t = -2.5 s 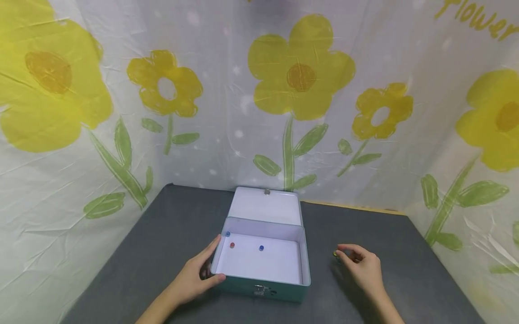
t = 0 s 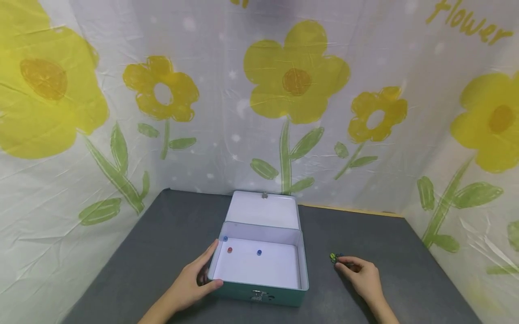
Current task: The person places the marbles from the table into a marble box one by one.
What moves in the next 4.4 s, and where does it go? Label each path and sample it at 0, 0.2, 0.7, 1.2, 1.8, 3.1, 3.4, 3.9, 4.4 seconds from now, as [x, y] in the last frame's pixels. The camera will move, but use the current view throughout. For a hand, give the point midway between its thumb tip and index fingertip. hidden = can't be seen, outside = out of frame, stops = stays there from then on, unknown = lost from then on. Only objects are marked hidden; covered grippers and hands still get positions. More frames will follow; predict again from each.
light blue glass marble: [337, 260] [337, 259] [338, 256] [336, 248] [324, 238] [289, 226] [283, 225] [274, 225] [266, 227]
right hand: [331, 260] [333, 259] [335, 254] [331, 249] [320, 238] [285, 226] [279, 224] [270, 223] [263, 226]

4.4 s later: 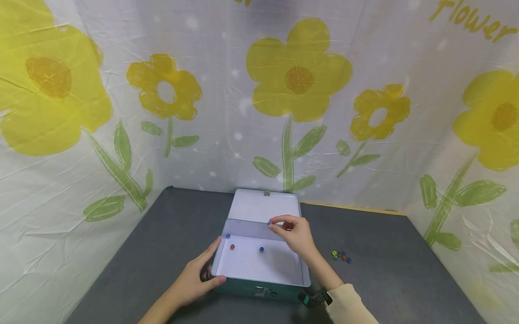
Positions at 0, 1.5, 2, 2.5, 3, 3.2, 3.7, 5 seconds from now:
light blue glass marble: [269, 223] [264, 236] [273, 247] [284, 261] stops
right hand: [265, 224] [261, 236] [261, 232] [271, 229] [282, 231] [285, 231] [300, 233] [333, 247]

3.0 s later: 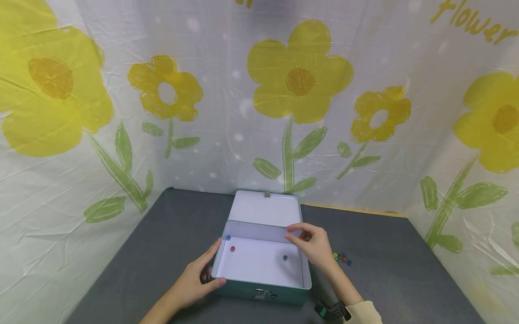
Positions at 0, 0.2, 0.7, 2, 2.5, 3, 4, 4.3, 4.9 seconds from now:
red glass marble: [345, 260] [345, 260] hidden hidden hidden [345, 259] [344, 259] [344, 257] [342, 250]
right hand: [282, 233] [286, 233] [301, 235] [333, 249] [337, 255] [340, 257] [340, 257] [340, 254] [337, 248]

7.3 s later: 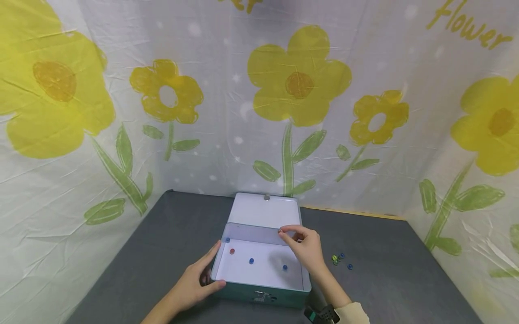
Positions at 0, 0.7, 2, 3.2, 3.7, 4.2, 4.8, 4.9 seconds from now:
red glass marble: [279, 231] [268, 229] [263, 247] [257, 257] stops
right hand: [275, 231] [263, 231] [259, 247] [294, 240] [314, 246] [333, 249] [343, 256] [343, 258]

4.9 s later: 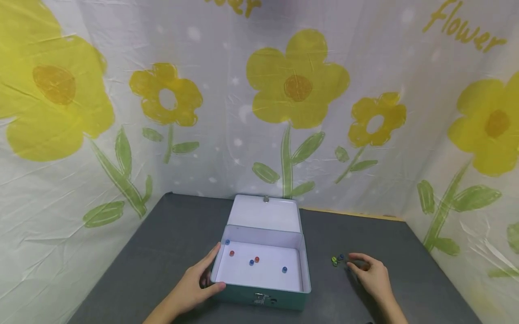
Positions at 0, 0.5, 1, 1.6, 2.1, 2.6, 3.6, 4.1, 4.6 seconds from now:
dark blue glass marble: [349, 268] [349, 268] [349, 268] [349, 268] [349, 268] [349, 268] [347, 266] [349, 259] [347, 252]

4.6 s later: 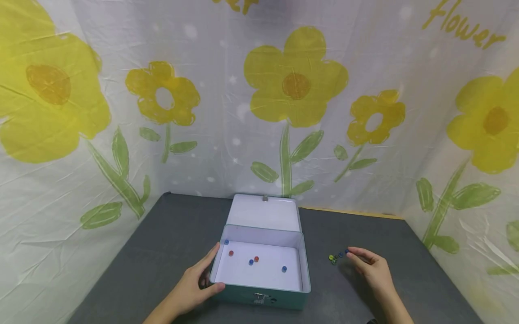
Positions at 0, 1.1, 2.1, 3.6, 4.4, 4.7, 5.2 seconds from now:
dark blue glass marble: [346, 251] [319, 239] [293, 232] [261, 239] [259, 254] [256, 264] [256, 264]
right hand: [341, 250] [316, 238] [289, 232] [257, 239] [255, 253] [256, 252] [261, 245]

